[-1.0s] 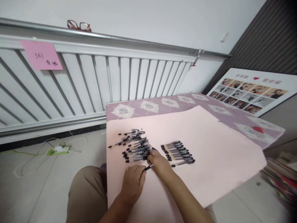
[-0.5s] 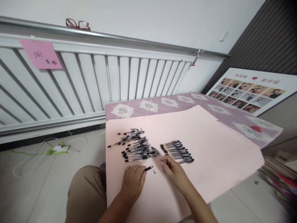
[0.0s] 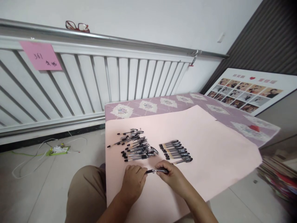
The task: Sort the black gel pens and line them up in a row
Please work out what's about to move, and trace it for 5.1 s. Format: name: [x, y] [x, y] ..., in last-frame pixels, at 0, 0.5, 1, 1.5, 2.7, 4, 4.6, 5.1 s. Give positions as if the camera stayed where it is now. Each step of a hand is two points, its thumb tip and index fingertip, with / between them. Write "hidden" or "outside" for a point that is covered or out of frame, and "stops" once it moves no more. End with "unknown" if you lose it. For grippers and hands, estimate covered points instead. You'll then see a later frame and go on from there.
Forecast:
clear pen cap with black clip: [162, 171] [155, 175] [155, 174] [153, 174] [152, 177] [155, 177] [154, 176] [156, 179]
left hand: [145, 173]/[148, 170] [146, 175]/[148, 175] [145, 174]/[147, 174] [144, 174]/[145, 175] [146, 175]/[146, 177] [146, 175]/[146, 176] [146, 174]/[146, 176] [147, 176]/[149, 173]
right hand: [158, 171]/[156, 170] [151, 176]/[148, 176] [154, 175]/[151, 175] [152, 175]/[149, 175] [151, 176]/[150, 180] [152, 178]/[151, 179] [152, 178]/[150, 178] [154, 178]/[152, 182]

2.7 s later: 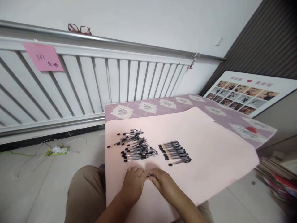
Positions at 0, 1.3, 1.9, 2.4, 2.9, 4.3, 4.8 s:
black gel pen: [146, 176] [146, 176] [145, 176] [147, 176] [149, 181] hidden [156, 199]
clear pen cap with black clip: [152, 177] [154, 177] [153, 176] [156, 179] [152, 182] hidden [178, 201]
left hand: [146, 175]/[146, 177] [146, 175]/[146, 176] [145, 174]/[145, 176] [147, 175]/[149, 173] [148, 179]/[152, 179] unknown
right hand: [150, 176]/[149, 180] [152, 178]/[150, 179] [152, 178]/[149, 178] [153, 178]/[151, 182] [154, 184]/[150, 183] unknown

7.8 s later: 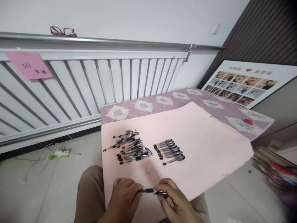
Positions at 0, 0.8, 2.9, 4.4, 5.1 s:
black gel pen: [143, 191] [146, 194] [178, 161] [175, 161] [175, 161]
black gel pen: [130, 161] [130, 161] [130, 161] [132, 163] [141, 175]
clear pen cap with black clip: [161, 193] [161, 196] [186, 160] [183, 160] [183, 160]
small silver pen tip cone: [148, 171] [148, 171] [148, 171] [150, 171] [159, 171]
right hand: [161, 194]/[155, 190] [160, 197]/[156, 197] [181, 162]/[177, 161] [152, 173]/[149, 175] [160, 171]/[158, 170]

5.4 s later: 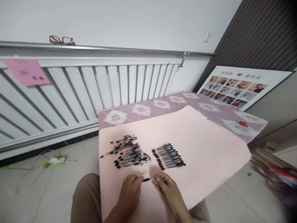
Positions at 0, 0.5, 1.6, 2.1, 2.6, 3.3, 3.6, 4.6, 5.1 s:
small silver pen tip cone: [155, 178] [154, 182] [153, 184] [152, 185] [153, 184] [152, 184] stops
right hand: [155, 177]/[156, 177] [152, 181]/[151, 180] [152, 185]/[151, 186] [151, 185]/[150, 189] [151, 184]/[151, 186] [151, 181]/[153, 190] [151, 182]/[154, 191] [149, 181]/[151, 189] [149, 156]/[147, 155]

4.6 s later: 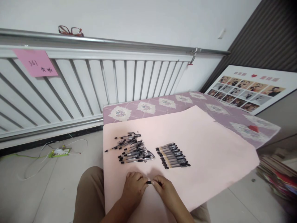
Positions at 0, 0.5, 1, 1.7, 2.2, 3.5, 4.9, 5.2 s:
black gel pen: [145, 182] [144, 182] [144, 181] [144, 181] [146, 180] [147, 180] [184, 174] [182, 171]
clear pen cap with black clip: [151, 154] [151, 153] [156, 151] [164, 178] [157, 179] [156, 179] [196, 174] [193, 169]
right hand: [153, 179]/[155, 186] [154, 154]/[152, 153] [155, 154]/[153, 150] [164, 178]/[164, 172] [154, 178]/[155, 174] [154, 180]/[153, 176] [193, 171]/[195, 169] [192, 170]/[193, 166]

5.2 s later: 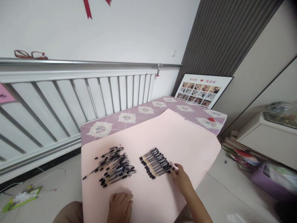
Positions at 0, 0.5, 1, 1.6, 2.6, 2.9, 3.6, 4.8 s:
black gel pen: [116, 180] [116, 180] [116, 180] [116, 180] [121, 186] [120, 188] stops
left hand: [128, 200]/[132, 196] [128, 200]/[132, 196] [129, 198]/[134, 196] [127, 198]/[132, 194] [121, 189]/[125, 183] [123, 186]/[126, 183] [122, 187]/[125, 186] [121, 190]/[124, 186]
right hand: [172, 169]/[173, 165] [169, 168]/[169, 166] [164, 171]/[163, 167] [132, 175]/[129, 177] [133, 181]/[129, 177] [134, 181]/[130, 181] [133, 183]/[130, 184] [135, 181]/[136, 179]

